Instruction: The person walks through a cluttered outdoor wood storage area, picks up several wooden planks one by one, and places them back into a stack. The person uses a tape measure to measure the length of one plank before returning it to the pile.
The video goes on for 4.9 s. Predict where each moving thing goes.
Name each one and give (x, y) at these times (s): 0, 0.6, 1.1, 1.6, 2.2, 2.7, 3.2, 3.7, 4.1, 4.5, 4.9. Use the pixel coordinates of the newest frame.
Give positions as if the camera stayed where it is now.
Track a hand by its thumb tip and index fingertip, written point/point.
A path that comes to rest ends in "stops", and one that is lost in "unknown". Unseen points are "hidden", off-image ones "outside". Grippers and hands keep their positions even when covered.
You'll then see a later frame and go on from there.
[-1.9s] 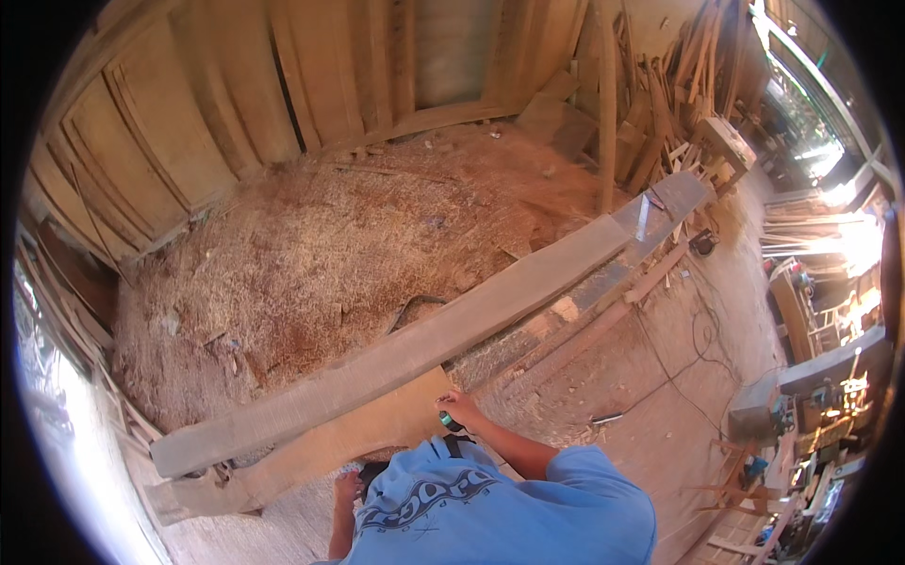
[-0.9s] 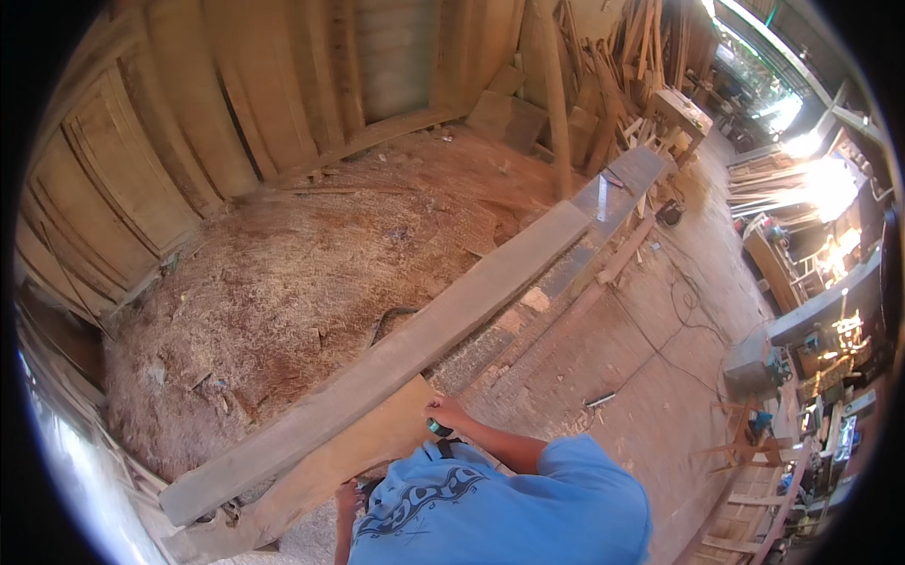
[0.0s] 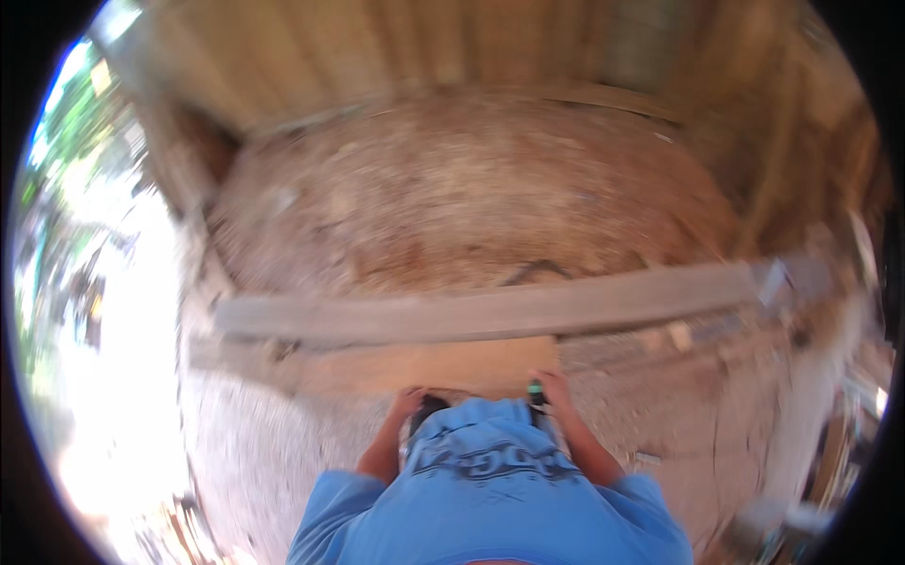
green and black tape measure: (536, 393) (544, 378) (543, 386) (542, 385) (541, 380) (538, 374) (538, 369) (540, 372) (543, 372) (542, 371) (504, 373)
left hand: (426, 388)/(427, 393) (429, 401)/(425, 408) (431, 399)/(427, 408) (429, 400)/(426, 408) (431, 399)/(429, 407) (431, 395)/(427, 401) (431, 394)/(428, 399) (434, 393)/(429, 397) (435, 392)/(430, 397) (432, 393)/(428, 399) (399, 406)/(397, 411)
right hand: (532, 371)/(533, 380) (535, 358)/(536, 360) (537, 367)/(537, 369) (536, 365)/(537, 368) (539, 360)/(538, 366) (533, 355)/(531, 360) (532, 349)/(531, 356) (532, 354)/(532, 357) (534, 353)/(535, 356) (533, 355)/(534, 358) (492, 359)/(493, 358)

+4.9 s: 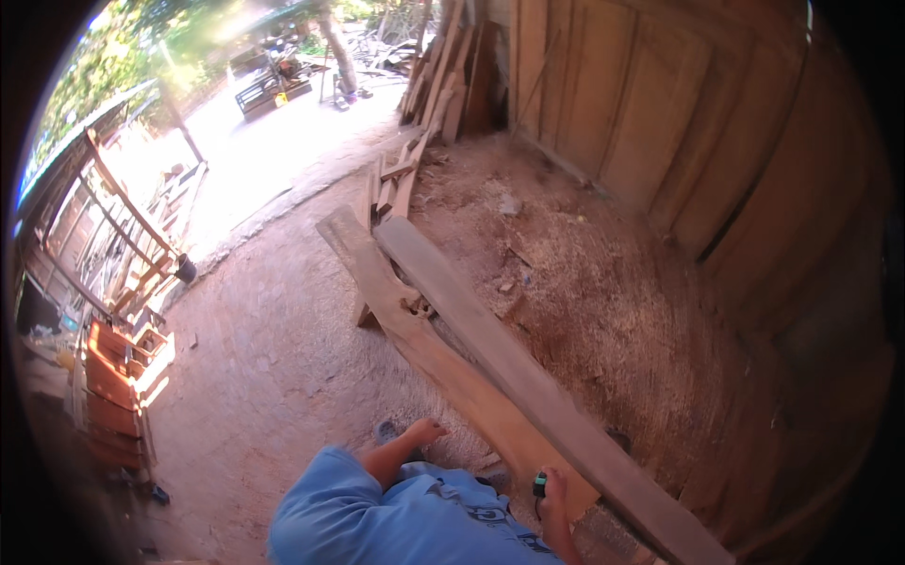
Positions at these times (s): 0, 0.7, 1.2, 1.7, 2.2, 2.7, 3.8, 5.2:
green and black tape measure: (540, 484) (406, 399) (345, 308) (299, 249) (313, 232) (340, 155) (356, 127) hidden
left hand: (450, 431)/(440, 431) (278, 432)/(282, 437) (273, 367)/(281, 376) (256, 311)/(261, 321) (247, 212)/(246, 217) (273, 189)/(273, 193) (354, 102)/(352, 107) (482, 31)/(486, 31)
right hand: (545, 468)/(545, 469) (396, 386)/(405, 388) (332, 303)/(342, 305) (292, 244)/(300, 247) (313, 224)/(318, 229) (341, 148)/(346, 152) (361, 124)/(360, 129) (379, 107)/(379, 110)

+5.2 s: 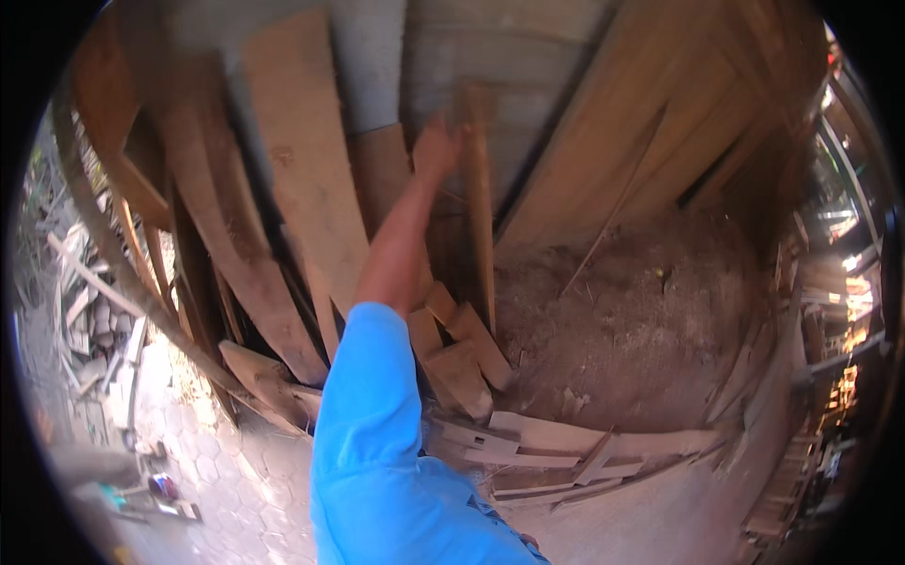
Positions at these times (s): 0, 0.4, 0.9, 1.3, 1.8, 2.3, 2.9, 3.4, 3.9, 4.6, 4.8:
green and black tape measure: hidden hidden (515, 526) (466, 540) (472, 540) (477, 539) (481, 538) (459, 555) (492, 530) (467, 540) (471, 539)
short light-brown plank with rounded corners: (482, 212) (479, 208) (552, 209) (601, 254) (614, 283) (538, 245) (566, 260) (615, 250) (596, 231) (578, 231) (578, 233)
left hand: (465, 128)/(442, 113) (481, 90)/(473, 80) (626, 149)/(622, 121) (720, 235)/(719, 202) (742, 275)/(742, 249) (624, 193)/(603, 141) (659, 205)/(658, 177) (716, 195)/(718, 177) (662, 151)/(661, 136) (638, 127)/(633, 113) (640, 127)/(635, 113)
right hand: (526, 515)/(524, 514) (469, 557)/(470, 557) (521, 514)/(521, 514) (476, 530)/(477, 529) (457, 533)/(458, 531) (486, 530)/(488, 529) (493, 530)/(492, 531) (471, 547)/(467, 549) (503, 520)/(503, 520) (480, 531)/(478, 532) (483, 529)/(481, 530)

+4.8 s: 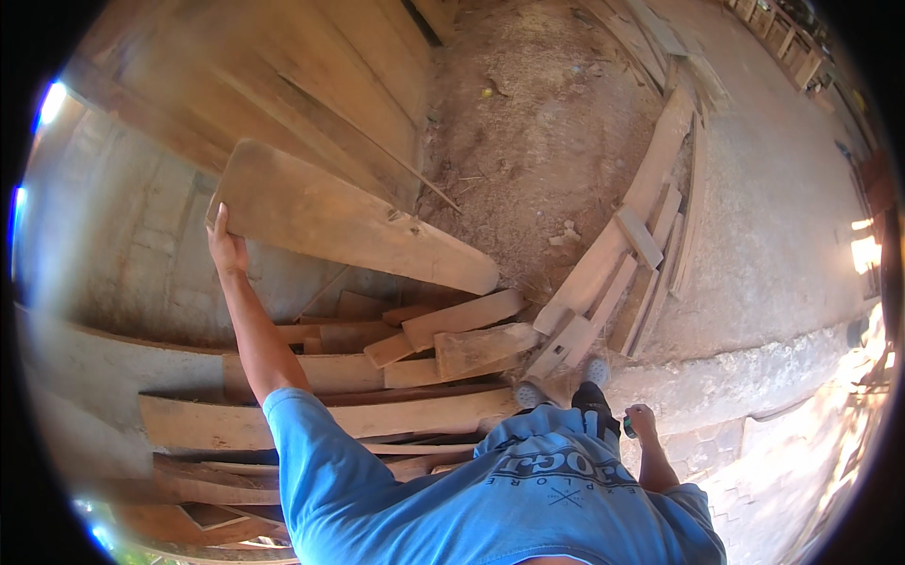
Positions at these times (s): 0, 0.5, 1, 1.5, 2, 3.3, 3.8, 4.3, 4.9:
green and black tape measure: (631, 425) (636, 421) (638, 415) (637, 416) (638, 416) (635, 412) (636, 408) (617, 406) (620, 412)
short light-brown plank with rounded corners: (351, 226) (347, 222) (350, 219) (356, 219) (357, 216) (351, 220) (340, 254) (325, 290) (317, 306)
left hand: (221, 205)/(220, 195) (228, 206)/(225, 196) (233, 201)/(229, 189) (235, 200)/(232, 187) (237, 192)/(235, 178) (229, 193)/(228, 186) (213, 236)/(201, 240) (208, 297)/(206, 299) (216, 307)/(218, 312)
right hand: (627, 410)/(630, 409) (633, 406)/(635, 406) (635, 399)/(637, 401) (635, 401)/(640, 404) (635, 402)/(640, 403) (631, 397)/(635, 402) (629, 393)/(633, 398) (609, 392)/(612, 397) (609, 400)/(614, 401)

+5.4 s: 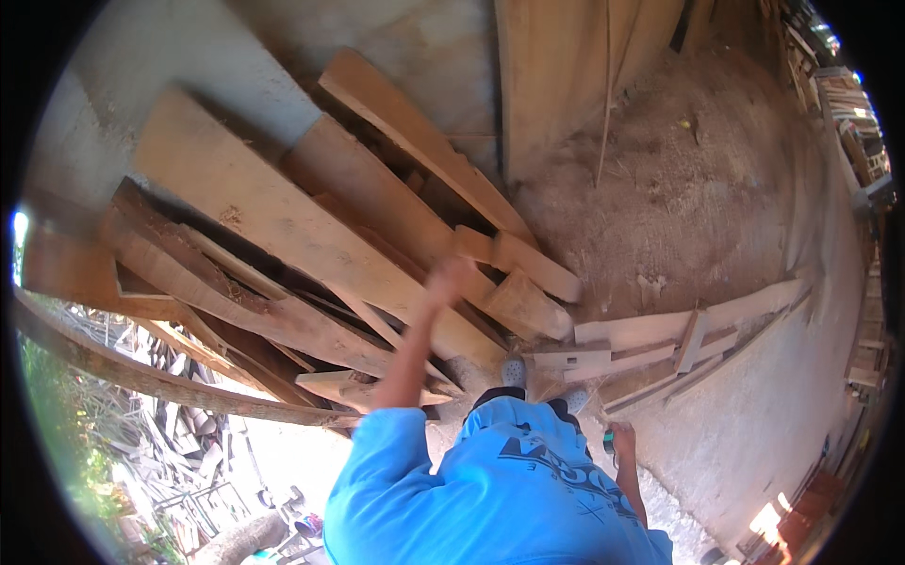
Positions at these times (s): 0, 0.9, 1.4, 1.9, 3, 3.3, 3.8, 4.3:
green and black tape measure: (609, 442) (629, 395) (654, 430) (639, 423) (411, 257) (389, 255) (393, 307) (386, 301)
long wide weathered plank: (290, 229) (290, 229) (290, 229) (290, 229) (290, 229) (331, 237) (336, 274) (333, 286)
left hand: (468, 279)/(468, 267) (450, 378)/(450, 377) (530, 485)/(526, 484) (518, 516)/(519, 511) (521, 530)/(526, 524) (505, 532)/(510, 527) (490, 508)/(493, 505) (504, 511)/(507, 508)
right hand: (611, 426)/(610, 429) (621, 383)/(622, 379) (645, 424)/(647, 424) (626, 427)/(627, 423) (384, 247)/(395, 216) (359, 241)/(365, 217) (360, 296)/(370, 276) (355, 292)/(362, 280)

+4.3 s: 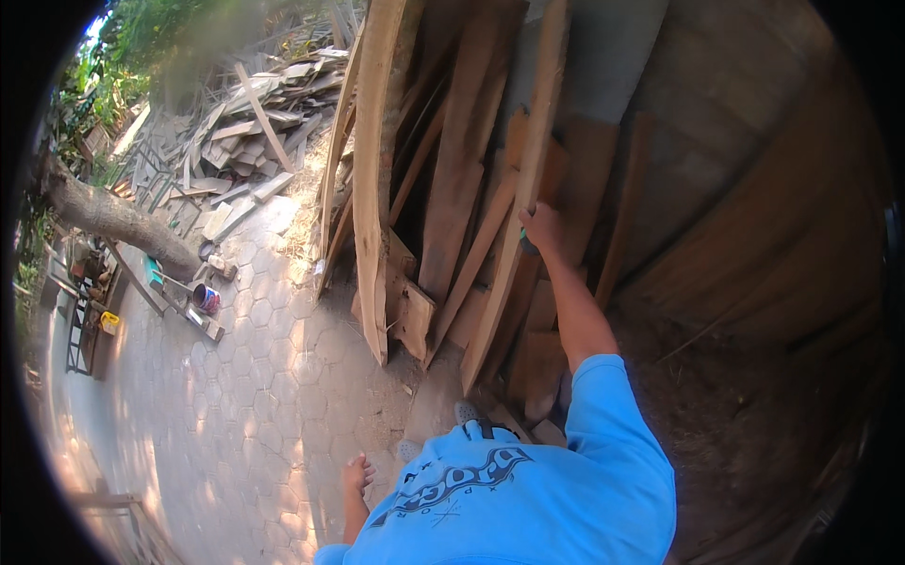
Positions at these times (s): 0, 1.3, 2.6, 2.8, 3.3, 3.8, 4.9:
green and black tape measure: (526, 239) (500, 241) (487, 235) (490, 233) (486, 236) (494, 253) (511, 213)
long wide weathered plank: (526, 191) (490, 197) (482, 182) (485, 186) (481, 186) (486, 186) (250, 241)
left hand: (363, 455)/(364, 457) (377, 460)/(378, 463) (394, 467)/(396, 471) (400, 471)/(403, 475) (406, 479)/(408, 482) (389, 374)/(391, 376) (371, 315)/(359, 305)
right hand: (522, 211)/(530, 213) (485, 211)/(497, 212) (464, 209)/(479, 207) (465, 207)/(479, 207) (464, 208)/(480, 209) (477, 224)/(485, 220) (513, 187)/(515, 192)

